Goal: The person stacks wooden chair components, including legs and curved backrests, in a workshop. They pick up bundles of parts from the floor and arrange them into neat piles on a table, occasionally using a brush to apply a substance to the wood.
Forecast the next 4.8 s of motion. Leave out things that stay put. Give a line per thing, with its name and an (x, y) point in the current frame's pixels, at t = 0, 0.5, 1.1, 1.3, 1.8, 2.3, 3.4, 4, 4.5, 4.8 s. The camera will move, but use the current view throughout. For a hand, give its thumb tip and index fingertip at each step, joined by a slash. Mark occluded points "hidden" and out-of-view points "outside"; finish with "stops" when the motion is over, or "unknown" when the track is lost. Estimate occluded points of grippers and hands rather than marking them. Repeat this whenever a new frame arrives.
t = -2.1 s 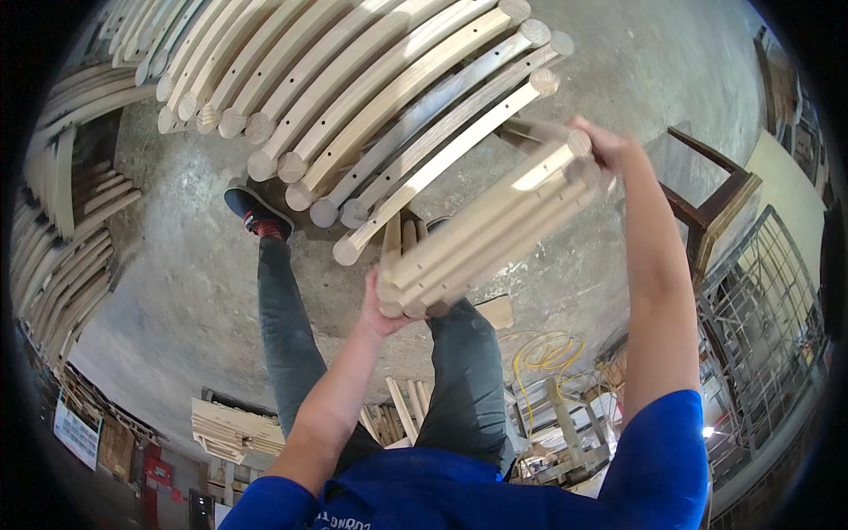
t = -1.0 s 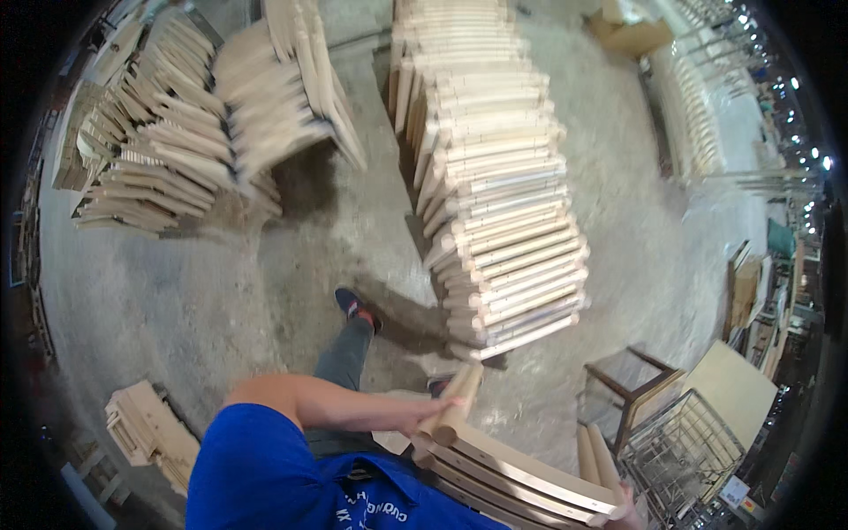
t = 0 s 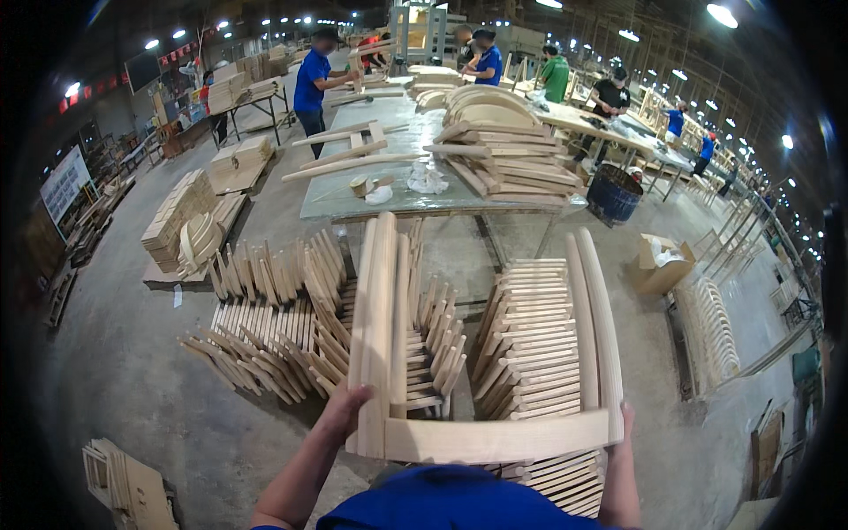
bundle of U-shaped wooden chair frames: (493, 435) (496, 254) (518, 116) (505, 121) (508, 122) hidden hidden hidden hidden hidden
bundle of U-shaped wooden chair frames: (563, 501) (563, 501) (563, 501) (563, 501) (563, 501) (563, 501) (563, 501) outside outside outside
left hand: (369, 387)/(374, 372) (383, 216)/(391, 219) (469, 81)/(467, 91) (475, 98)/(469, 98) (476, 133)/(470, 114) (440, 354)/(445, 346) outside outside outside outside
right hand: (625, 403)/(606, 392) (602, 215)/(589, 217) (576, 99)/(566, 106) (551, 106)/(547, 108) (554, 131)/(556, 125) (589, 405)/(592, 402) outside (599, 501)/(589, 513) (601, 529)/outside outside

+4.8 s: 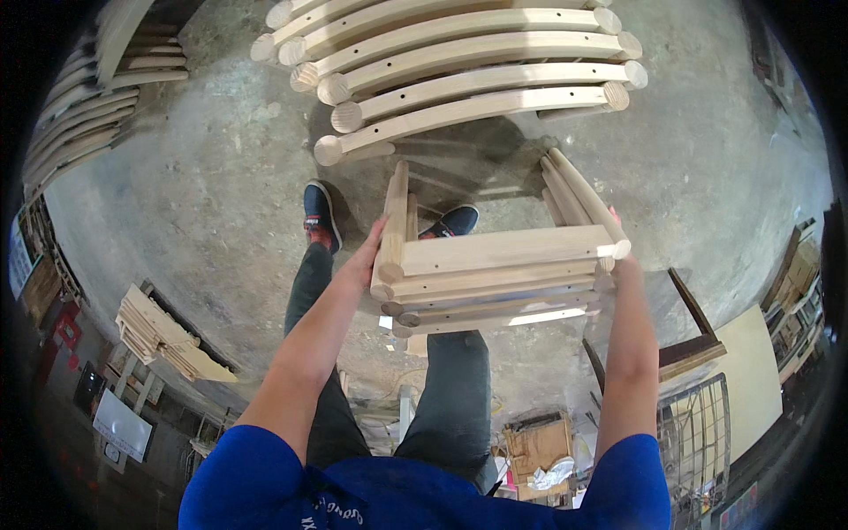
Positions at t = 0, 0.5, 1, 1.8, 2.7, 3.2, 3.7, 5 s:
bundle of U-shaped wooden chair frames: (501, 276) (418, 393) (272, 489) hidden hidden hidden hidden hidden
left hand: (384, 215)/(417, 237) (310, 301)/(339, 313) (59, 389)/(93, 361) unknown
right hand: (601, 206)/(579, 219) (567, 369)/(545, 348) outside/(436, 422) unknown

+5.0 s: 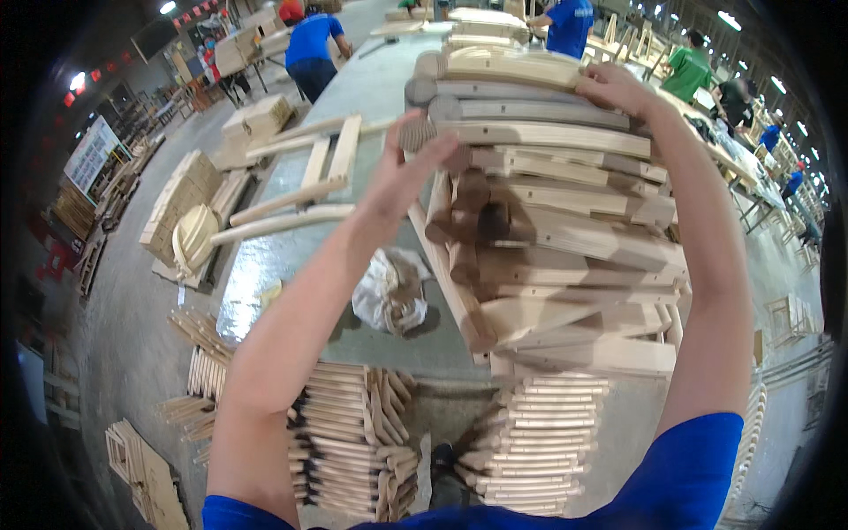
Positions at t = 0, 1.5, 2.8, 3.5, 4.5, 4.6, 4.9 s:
bundle of U-shaped wooden chair frames: (530, 113) (548, 116) (581, 125) stops
left hand: (460, 131)/(416, 110) (435, 107)/(454, 111) (238, 501)/(252, 487) outside outside outside outside
right hand: (577, 89)/(581, 77) (602, 115)/(608, 106) (442, 513)/(446, 505) outside outside outside outside

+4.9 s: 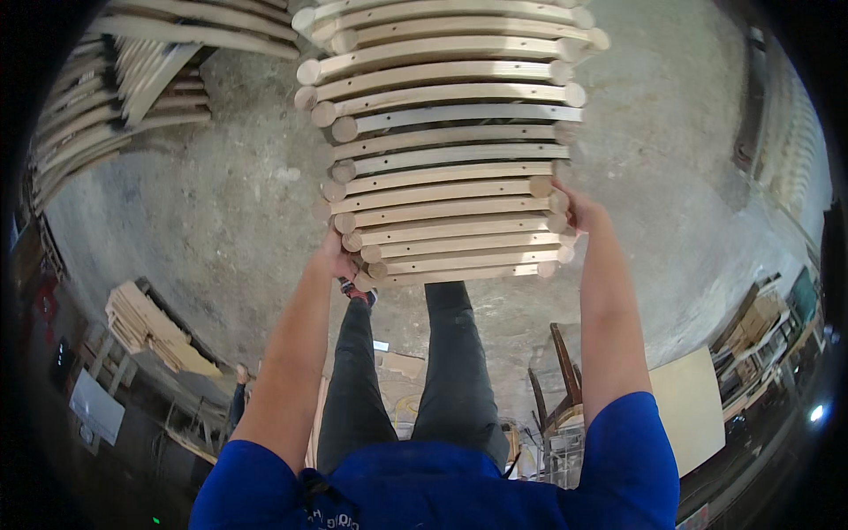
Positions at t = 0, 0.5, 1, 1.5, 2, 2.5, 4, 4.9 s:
bundle of U-shaped wooden chair frames: (453, 236) (457, 281) (459, 292) (386, 391) outside hidden hidden hidden
left hand: (346, 210)/(378, 226) (349, 233)/(384, 252) (358, 242)/(390, 258) (291, 329)/(326, 331) (163, 462)/(203, 443) unknown
right hand: (551, 178)/(549, 196) (545, 214)/(527, 233) (564, 260)/(547, 273) unknown

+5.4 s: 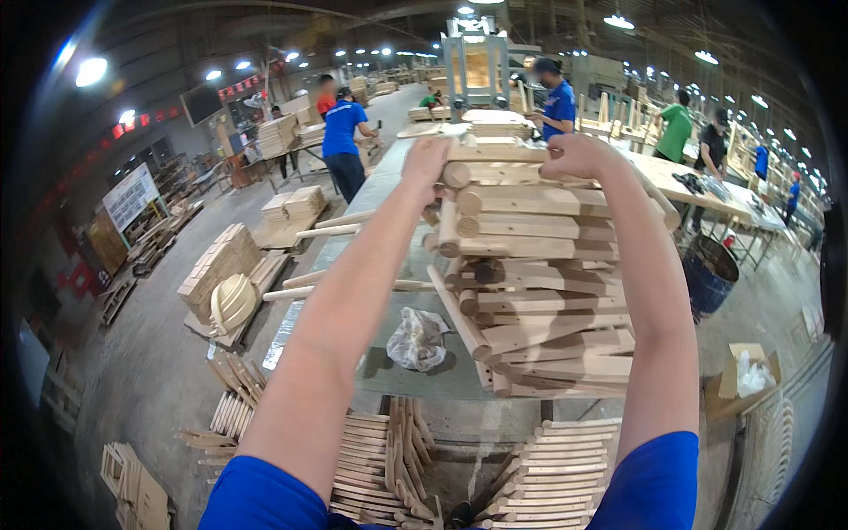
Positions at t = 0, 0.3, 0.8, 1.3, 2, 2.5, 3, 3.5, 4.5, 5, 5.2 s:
bundle of U-shaped wooden chair frames: (530, 196) (550, 191) (550, 174) (551, 202) (549, 316) stops
left hand: (448, 140)/(446, 145) (464, 141)/(457, 141) (460, 95)/(454, 93) (458, 184)/(458, 179) (383, 270)/(399, 262) outside outside outside outside outside outside
right hand: (546, 175)/(557, 160) (569, 183)/(558, 148) (587, 158)/(584, 132) (567, 223)/(575, 172) (515, 271)/(520, 240) outside outside unknown

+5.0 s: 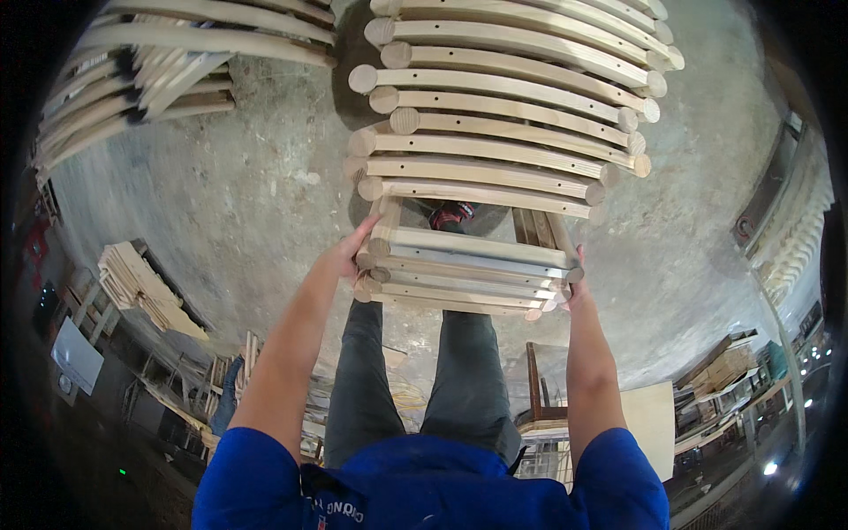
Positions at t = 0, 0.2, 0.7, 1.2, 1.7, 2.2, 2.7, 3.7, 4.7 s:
bundle of U-shaped wooden chair frames: (466, 272) (452, 280) (353, 391) outside hidden hidden hidden hidden hidden
left hand: (377, 213)/(390, 233) (367, 226)/(386, 244) (282, 314)/(306, 313) (180, 466)/(199, 434) unknown
right hand: (579, 246)/(547, 254) (569, 251)/(543, 249) (504, 370)/(476, 350) (555, 520)/(540, 476) unknown

